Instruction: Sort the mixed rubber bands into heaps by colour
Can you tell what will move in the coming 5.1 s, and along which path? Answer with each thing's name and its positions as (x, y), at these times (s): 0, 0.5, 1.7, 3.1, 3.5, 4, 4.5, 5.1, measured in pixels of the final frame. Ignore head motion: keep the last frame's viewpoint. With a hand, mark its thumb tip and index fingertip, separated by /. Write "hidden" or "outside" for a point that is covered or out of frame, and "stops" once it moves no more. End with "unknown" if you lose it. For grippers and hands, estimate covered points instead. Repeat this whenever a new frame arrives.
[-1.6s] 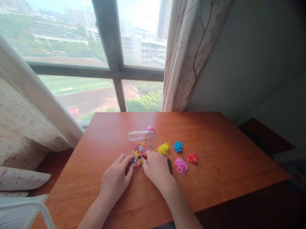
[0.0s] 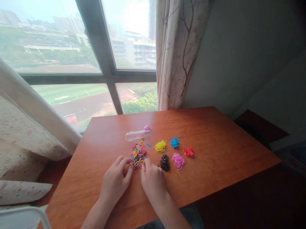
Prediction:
pink rubber band: (142, 165) (140, 164) (182, 161) hidden hidden hidden hidden hidden
red rubber band: hidden hidden hidden hidden hidden (137, 167) (141, 169) (144, 175)
left hand: (130, 165)/(133, 164) (131, 165)/(133, 162) (134, 169)/(137, 164) (135, 169)/(137, 169) (134, 168)/(137, 167) (133, 169)/(136, 167) (136, 171)/(138, 170) (136, 165)/(139, 165)
right hand: (146, 166)/(144, 167) (144, 167)/(142, 168) (186, 162)/(184, 165) (161, 176)/(158, 180) (160, 177)/(157, 180) (155, 177)/(152, 181) (144, 176)/(142, 170) (149, 176)/(145, 178)

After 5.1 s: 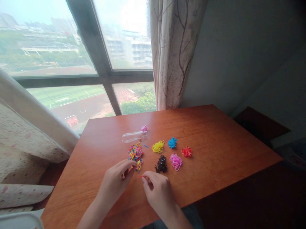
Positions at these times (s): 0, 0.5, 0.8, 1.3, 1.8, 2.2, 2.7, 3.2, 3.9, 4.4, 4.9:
red rubber band: (141, 177) (142, 179) (142, 179) (186, 154) (190, 151) hidden hidden hidden hidden hidden hidden
yellow rubber band: (139, 163) (159, 144) hidden hidden hidden hidden hidden hidden hidden hidden hidden
blue rubber band: hidden hidden hidden hidden hidden hidden (135, 171) (135, 171) (175, 142) (175, 142) hidden
left hand: (133, 167)/(136, 167) (155, 145)/(158, 146) (148, 146)/(151, 145) (128, 170)/(132, 170) stops
right hand: (146, 178)/(143, 180) (147, 181)/(143, 182) (147, 181)/(143, 183) (188, 158)/(187, 158) (193, 151)/(192, 151) (181, 161)/(177, 159) (147, 179)/(140, 180) (142, 174)/(139, 176) (180, 142)/(179, 146) (179, 140)/(178, 144) (166, 156)/(163, 159)

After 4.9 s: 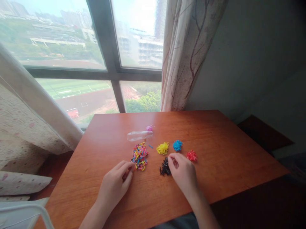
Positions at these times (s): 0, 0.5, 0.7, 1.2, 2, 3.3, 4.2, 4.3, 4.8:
black rubber band: hidden hidden hidden hidden hidden (139, 161) (164, 160) hidden hidden
left hand: (132, 169)/(135, 168) (135, 167)/(138, 165) (134, 167)/(136, 167) (139, 168)/(140, 166) (135, 168)/(137, 166) (136, 163)/(138, 164) (158, 165)/(162, 165) (157, 164)/(160, 164) (136, 170)/(140, 168)
right hand: (171, 158)/(169, 160) (153, 185)/(151, 192) (152, 186)/(150, 192) (152, 186)/(151, 192) (152, 186)/(150, 191) (152, 186)/(151, 191) (152, 187)/(150, 191) (152, 187)/(149, 190) (154, 167)/(152, 170)

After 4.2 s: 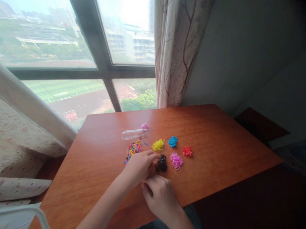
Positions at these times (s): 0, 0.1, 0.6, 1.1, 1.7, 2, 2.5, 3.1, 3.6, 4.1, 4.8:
blue rubber band: (146, 144) (146, 144) (146, 144) (161, 141) (177, 137) (175, 137) hidden hidden hidden hidden hidden
pink rubber band: hidden hidden hidden hidden hidden hidden hidden hidden (135, 163) (132, 162) (178, 156)
left hand: (153, 163)/(157, 162) (152, 161)/(155, 161) (131, 169)/(135, 167) (130, 168)/(133, 167) (130, 169)/(134, 168) (130, 169)/(135, 168) (128, 168)/(132, 166) (134, 168)/(137, 166) (132, 168)/(135, 166) (130, 166)/(132, 164) (175, 158)/(176, 158)
right hand: (147, 185)/(145, 189) (148, 184)/(145, 188) (149, 165)/(147, 168) (146, 144)/(146, 144) (180, 136)/(179, 140) (178, 137)/(177, 140) (166, 148)/(165, 152) (148, 183)/(144, 185) (148, 183)/(144, 186) (147, 182)/(143, 185) (149, 186)/(141, 184)

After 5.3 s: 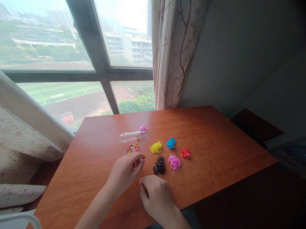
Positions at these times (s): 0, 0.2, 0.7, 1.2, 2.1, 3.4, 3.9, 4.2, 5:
yellow rubber band: hidden (133, 172) (132, 171) (134, 170) (154, 149) hidden hidden hidden hidden
black rubber band: hidden hidden hidden hidden hidden (136, 162) (137, 161) (163, 162) (159, 168)
left hand: (142, 161)/(144, 162) (125, 168)/(127, 168) (124, 172)/(128, 170) stops
right hand: (145, 186)/(141, 188) (145, 184)/(141, 187) (137, 175)/(135, 176) (140, 169)/(137, 172) (158, 151)/(156, 153) (139, 167)/(138, 167) (141, 164)/(139, 166) (166, 165)/(164, 165) (163, 170)/(159, 169)

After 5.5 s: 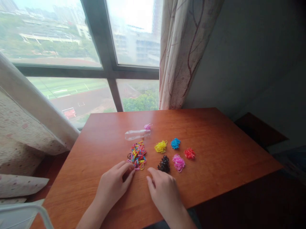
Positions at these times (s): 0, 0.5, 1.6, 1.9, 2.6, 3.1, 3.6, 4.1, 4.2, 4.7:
red rubber band: hidden hidden hidden (134, 165) (140, 167) (195, 156) (194, 154) hidden hidden hidden
pink rubber band: (137, 169) (130, 165) (130, 166) (133, 166) (131, 165) (133, 167) (133, 168) (137, 170) stops
left hand: (133, 171)/(134, 170) (127, 167)/(128, 166) (129, 169)/(132, 166) (131, 169)/(133, 167) (129, 167)/(131, 165) (131, 169)/(133, 167) (132, 169)/(133, 167) (133, 170)/(134, 169) stops
right hand: (152, 177)/(147, 174) (144, 173)/(142, 172) (138, 169)/(137, 170) (137, 169)/(135, 170) (146, 171)/(142, 173) (198, 156)/(197, 157) (197, 155)/(196, 154) (198, 156)/(196, 155) (198, 155)/(196, 155) (183, 163)/(180, 162)

